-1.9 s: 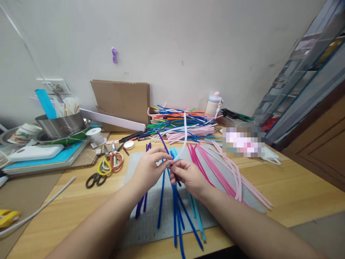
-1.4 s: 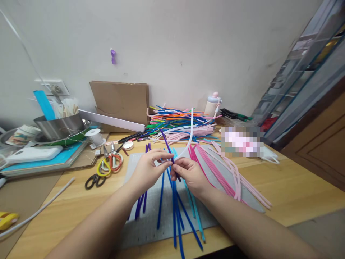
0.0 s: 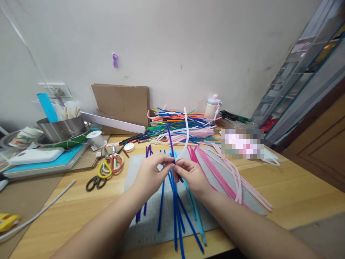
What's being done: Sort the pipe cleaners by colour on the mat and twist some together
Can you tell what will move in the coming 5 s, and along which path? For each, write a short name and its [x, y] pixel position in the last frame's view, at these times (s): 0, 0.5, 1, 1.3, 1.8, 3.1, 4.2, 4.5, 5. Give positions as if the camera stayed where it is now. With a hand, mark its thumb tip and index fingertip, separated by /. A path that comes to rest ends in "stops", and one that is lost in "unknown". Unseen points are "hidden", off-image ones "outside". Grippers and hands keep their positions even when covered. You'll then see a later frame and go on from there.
purple pipe cleaner: [172, 151] [166, 156] [184, 163] [180, 185] outside [190, 226] [181, 214] [207, 205] [214, 212]
white pipe cleaner: [188, 137] [190, 138] [145, 177] outside [74, 210] [72, 197] outside [45, 252] [92, 227]
left hand: [172, 164]/[174, 162] [174, 166]/[174, 163] [150, 183]/[148, 177] [153, 213]/[149, 210] [151, 218]/[147, 216] [135, 207]/[128, 200] outside/[151, 251] [166, 254]/[158, 244] [162, 256]/[157, 237]
right hand: [174, 166]/[175, 170] [173, 168]/[172, 171] [186, 160]/[185, 161] [172, 204]/[173, 192] [184, 246]/outside [169, 211]/[158, 206] outside/[205, 231] outside/[207, 200] [208, 214]/[233, 170]

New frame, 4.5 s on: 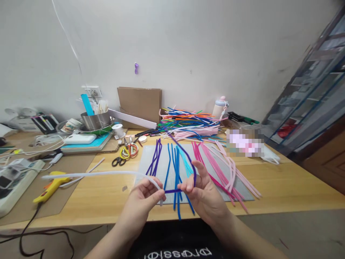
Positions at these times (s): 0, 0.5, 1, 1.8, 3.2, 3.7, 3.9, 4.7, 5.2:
purple pipe cleaner: [193, 167] [198, 175] [175, 194] [174, 186] [177, 193] [176, 194] [176, 195] [175, 192] [173, 189]
white pipe cleaner: [108, 173] [126, 172] [111, 172] [123, 174] [128, 173] stops
left hand: [166, 189]/[162, 187] [163, 193]/[161, 187] [139, 196]/[132, 186] [132, 203]/[137, 198] [133, 205]/[133, 209] [133, 205]/[131, 211] stops
right hand: [190, 189]/[193, 164] [194, 175]/[218, 153] [203, 187]/[202, 181] [145, 200]/[140, 197] [166, 194]/[157, 196] [165, 197]/[157, 198] [165, 198]/[157, 200] [162, 204]/[156, 204] [164, 205]/[156, 204]

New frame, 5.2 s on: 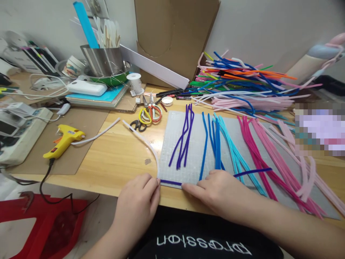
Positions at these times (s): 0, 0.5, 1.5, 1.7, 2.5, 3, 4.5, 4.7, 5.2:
purple pipe cleaner: [218, 180] [217, 179] [217, 181] [217, 181] [218, 181] [218, 181] [212, 157] [208, 155] [205, 157]
left hand: [159, 186]/[155, 193] [158, 186]/[155, 193] [157, 187]/[158, 189] [158, 186]/[157, 191] [156, 180]/[156, 181] [155, 181]/[156, 184] stops
right hand: [201, 194]/[189, 190] [200, 193]/[190, 190] [199, 194]/[186, 189] [198, 194]/[187, 189] [199, 194]/[189, 191] [199, 195]/[188, 190] [191, 183]/[192, 188] [190, 181]/[192, 187] [180, 192]/[184, 192]

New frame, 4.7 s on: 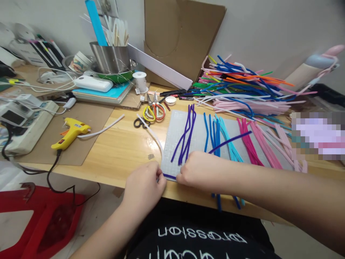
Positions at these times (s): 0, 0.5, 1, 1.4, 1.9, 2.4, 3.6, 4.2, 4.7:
purple pipe cleaner: [209, 152] [206, 153] [190, 142] [191, 153] [150, 179] [163, 158] [186, 147] [168, 152] [172, 148]
right hand: [191, 175]/[193, 180] [182, 184]/[185, 185] [185, 181]/[179, 189] [197, 183]/[190, 183] [186, 176]/[184, 180] [186, 177]/[184, 181] [189, 180]/[186, 178] [187, 178]/[186, 180] [187, 174]/[185, 177]

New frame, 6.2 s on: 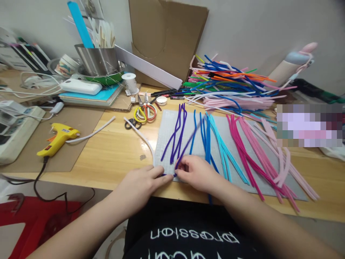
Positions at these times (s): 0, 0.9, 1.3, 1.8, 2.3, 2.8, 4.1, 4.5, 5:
purple pipe cleaner: [182, 155] [221, 165] [222, 166] [181, 153] [178, 153] [166, 153] [170, 148] [170, 145] [158, 145]
right hand: [178, 170]/[179, 173] [181, 174]/[179, 177] [178, 174]/[176, 177] [184, 180]/[175, 177] [185, 186]/[174, 178] [184, 186]/[173, 179] [182, 188]/[171, 179] [181, 189]/[172, 180] [191, 180]/[180, 172]

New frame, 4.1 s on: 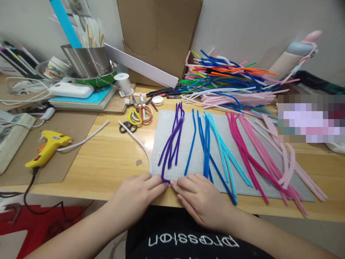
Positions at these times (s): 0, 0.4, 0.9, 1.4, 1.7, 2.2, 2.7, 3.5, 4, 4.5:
purple pipe cleaner: [167, 153] [167, 149] [154, 149] [153, 151] [153, 154] [149, 157] [140, 163] [147, 159] [186, 129] outside
white pipe cleaner: [140, 142] [140, 142] [139, 142] [139, 142] [140, 143] [142, 145] [137, 145] [142, 144] [147, 139] [316, 72]
left hand: [156, 192]/[167, 188] [155, 192]/[167, 187] [151, 191]/[168, 184] [149, 184]/[159, 175] [150, 182]/[148, 187] [149, 182]/[146, 190] [148, 183]/[147, 190] [149, 182]/[147, 189] [155, 171]/[149, 160] [238, 115]/[225, 115]
right hand: [180, 197]/[169, 186] [180, 198]/[170, 187] [190, 188]/[178, 179] [179, 195]/[170, 185] [179, 195]/[171, 187] [172, 189]/[166, 188] [172, 184]/[172, 187] [171, 188]/[170, 188] [190, 172]/[190, 177] [264, 122]/[243, 124]

